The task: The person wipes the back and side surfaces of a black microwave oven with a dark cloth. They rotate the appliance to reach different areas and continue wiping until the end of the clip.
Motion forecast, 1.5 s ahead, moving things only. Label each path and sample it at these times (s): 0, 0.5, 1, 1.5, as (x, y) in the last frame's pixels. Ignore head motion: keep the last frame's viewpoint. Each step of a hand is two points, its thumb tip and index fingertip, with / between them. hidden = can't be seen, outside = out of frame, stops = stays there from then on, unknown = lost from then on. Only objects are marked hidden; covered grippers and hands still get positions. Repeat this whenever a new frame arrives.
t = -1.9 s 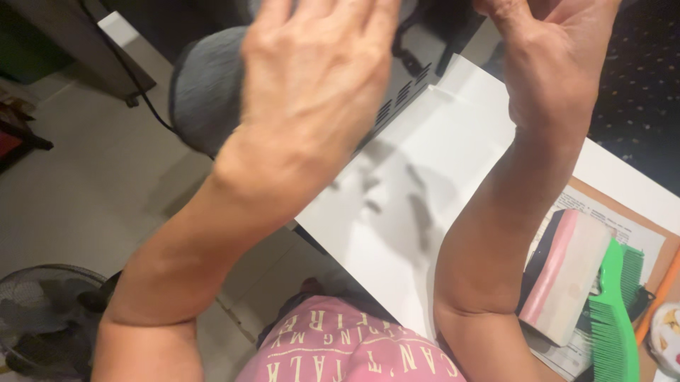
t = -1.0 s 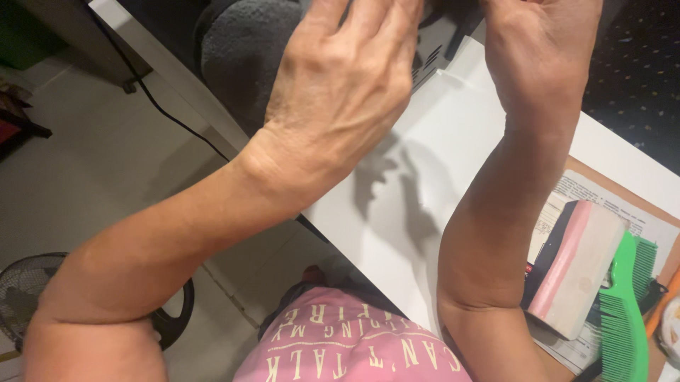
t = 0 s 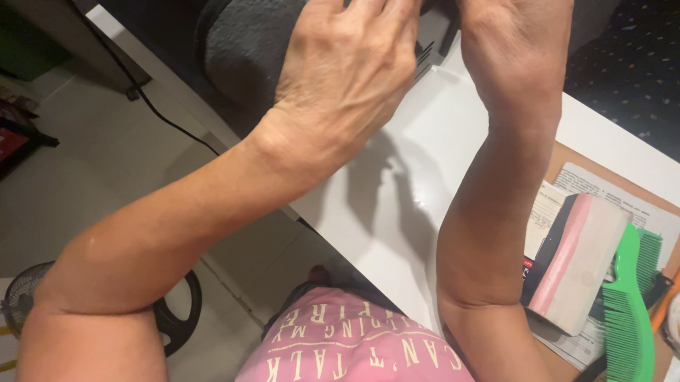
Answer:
dark gray cloth: (250, 51) (267, 46) (265, 42) (287, 42)
left hand: (390, 40)/(392, 4) (389, 43)/outside (390, 35)/outside (391, 36)/(393, 11)

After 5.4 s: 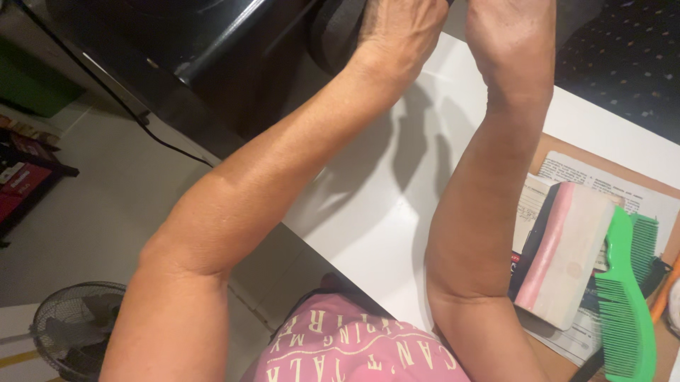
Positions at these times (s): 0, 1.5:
left hand: (418, 12)/(420, 14) (407, 37)/(401, 25)

